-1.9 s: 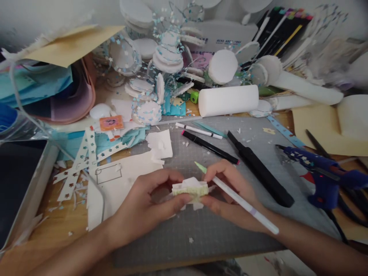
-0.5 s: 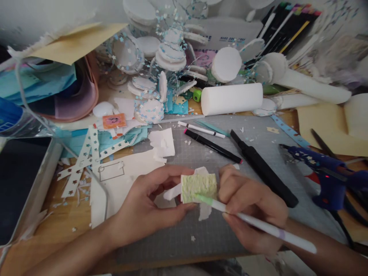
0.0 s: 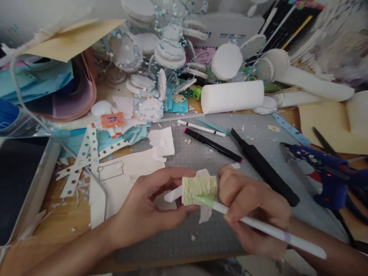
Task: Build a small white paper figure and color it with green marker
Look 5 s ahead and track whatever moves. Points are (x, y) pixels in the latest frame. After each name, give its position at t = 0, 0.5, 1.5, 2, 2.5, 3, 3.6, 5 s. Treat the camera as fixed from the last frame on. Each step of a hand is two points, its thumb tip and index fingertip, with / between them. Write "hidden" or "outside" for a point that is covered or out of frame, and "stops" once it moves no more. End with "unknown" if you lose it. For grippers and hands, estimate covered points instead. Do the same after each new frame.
small white paper figure with green body: (199, 190) (200, 193) (201, 194) (201, 197) (210, 243) (208, 243) (208, 242) (196, 189)
white marker with green tip: (257, 225) (257, 216) (252, 222) (259, 216) (216, 167) (189, 169) (185, 174) (255, 208)
left hand: (193, 209)/(195, 176) (195, 211)/(197, 179) (194, 212)/(199, 181) (196, 214)/(201, 184) (203, 273)/(218, 229) (201, 270)/(218, 227) (201, 267)/(220, 229) (195, 206)/(196, 176)
right hand: (225, 216)/(232, 226) (226, 210)/(231, 213) (227, 216)/(226, 227) (240, 212)/(239, 221) (178, 168)/(190, 166) (160, 168)/(174, 172) (159, 175)/(171, 177) (214, 202)/(215, 209)

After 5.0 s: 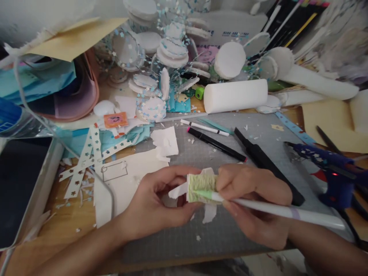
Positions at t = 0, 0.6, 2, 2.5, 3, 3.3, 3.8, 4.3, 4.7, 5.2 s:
small white paper figure with green body: (202, 189) (202, 191) (195, 176) (195, 176) (195, 177) (195, 176) (194, 176) (204, 184) (192, 185) (190, 182)
white marker with green tip: (266, 208) (265, 211) (239, 228) (235, 223) (238, 226) (242, 228) (245, 225) (296, 158) (250, 151) (269, 178)
left hand: (202, 206)/(202, 175) (201, 210)/(203, 177) (194, 196)/(184, 172) (195, 196)/(183, 173) (197, 196)/(185, 174) (195, 197)/(184, 174) (195, 196)/(183, 172) (199, 205)/(196, 168) (187, 210)/(186, 168) (229, 274)/(221, 207)
right hand: (221, 202)/(225, 210) (219, 205)/(221, 212) (216, 199)/(238, 230) (216, 201)/(227, 228) (214, 200)/(228, 229) (220, 202)/(234, 233) (227, 205)/(240, 236) (260, 150)/(263, 155) (232, 143)/(230, 142) (237, 162)/(229, 164)

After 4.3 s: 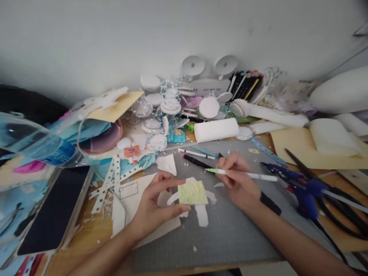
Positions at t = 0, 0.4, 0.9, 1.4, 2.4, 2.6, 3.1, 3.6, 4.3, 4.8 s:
white marker with green tip: (242, 174) (223, 171) (238, 190) (237, 190) (237, 192) (237, 195) (236, 200) (235, 199) (237, 199) (236, 202)
left hand: (190, 209)/(187, 183) (184, 218)/(182, 185) (219, 272)/(211, 216) (215, 270)/(211, 213) (218, 264)/(208, 211) (213, 253)/(205, 203) (207, 243)/(207, 202) (204, 240)/(207, 204) stops
right hand: (223, 170)/(227, 173) (211, 166)/(210, 165) (215, 179)/(212, 181) unknown

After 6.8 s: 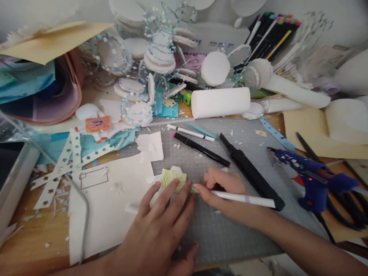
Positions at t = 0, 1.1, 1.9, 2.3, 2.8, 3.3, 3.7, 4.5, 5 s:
small white paper figure with green body: (173, 180) (174, 187) (194, 214) (194, 212) (192, 210) stops
white marker with green tip: (235, 197) (257, 183) (241, 194) (222, 172) (223, 180) stops
left hand: (198, 245)/(198, 199) (180, 203)/(163, 184) (194, 241)/(192, 195) (187, 227)/(189, 187) (184, 230)/(188, 186) (185, 227)/(188, 186) stops
right hand: (198, 185)/(215, 193) (223, 166)/(237, 178) (211, 185)/(217, 184) (193, 166)/(211, 174) (193, 172)/(213, 180) stops

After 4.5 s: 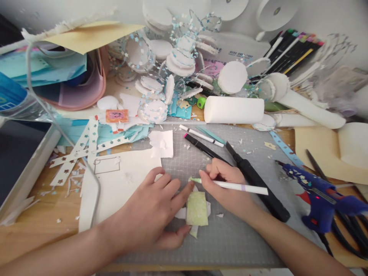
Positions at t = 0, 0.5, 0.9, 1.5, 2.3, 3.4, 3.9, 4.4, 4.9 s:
small white paper figure with green body: (197, 209) (197, 208) (197, 209) (197, 206) (196, 184) (192, 177) (191, 180) (190, 182) (187, 177)
white marker with green tip: (231, 186) (229, 185) (231, 184) (244, 179) (271, 186) (230, 197) (229, 195) (229, 198) (238, 197)
left hand: (187, 224)/(194, 186) (188, 224)/(195, 187) (188, 223)/(195, 186) (191, 221)/(195, 187) (194, 265)/(201, 216) (208, 249)/(210, 226) (206, 247)/(210, 225) (204, 249)/(211, 226) (220, 270)/(219, 229)
right hand: (201, 174)/(220, 184) (201, 174)/(218, 183) (202, 173)/(220, 183) (216, 160)/(231, 174) (243, 159)/(247, 166) (200, 186)/(218, 198) (201, 186)/(220, 197) (199, 190)/(219, 200) (208, 182)/(210, 186)

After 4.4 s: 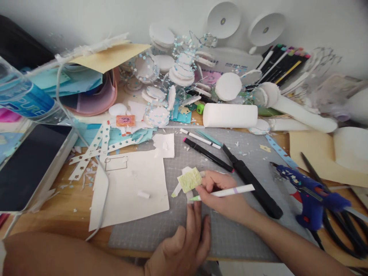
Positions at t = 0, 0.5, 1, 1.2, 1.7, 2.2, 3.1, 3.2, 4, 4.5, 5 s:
small white paper figure with green body: (190, 181) (187, 175) (190, 175) (191, 174) (186, 164) (192, 166) stops
white marker with green tip: (223, 193) (230, 191) (235, 178) (235, 174) (228, 178) (228, 186) (221, 192) (218, 193) (221, 195) (224, 194) (223, 194)
left hand: (202, 241)/(208, 220) (215, 256)/(215, 221) (178, 192)/(192, 191) (186, 194)/(194, 180) (177, 196)/(189, 186) (168, 213)/(189, 189) (166, 211)/(186, 195) (167, 211)/(185, 195) (166, 211)/(185, 195) (167, 210)/(184, 195) (170, 207)/(185, 194)
right hand: (197, 186)/(214, 195) (204, 177)/(206, 182) (214, 162)/(217, 175) (216, 159)/(220, 173) (205, 174)/(209, 172) (204, 180)/(210, 182) (197, 188)/(204, 195) (197, 188)/(203, 194) (198, 191)/(205, 198) (201, 189)/(208, 196) (202, 187)/(208, 193)

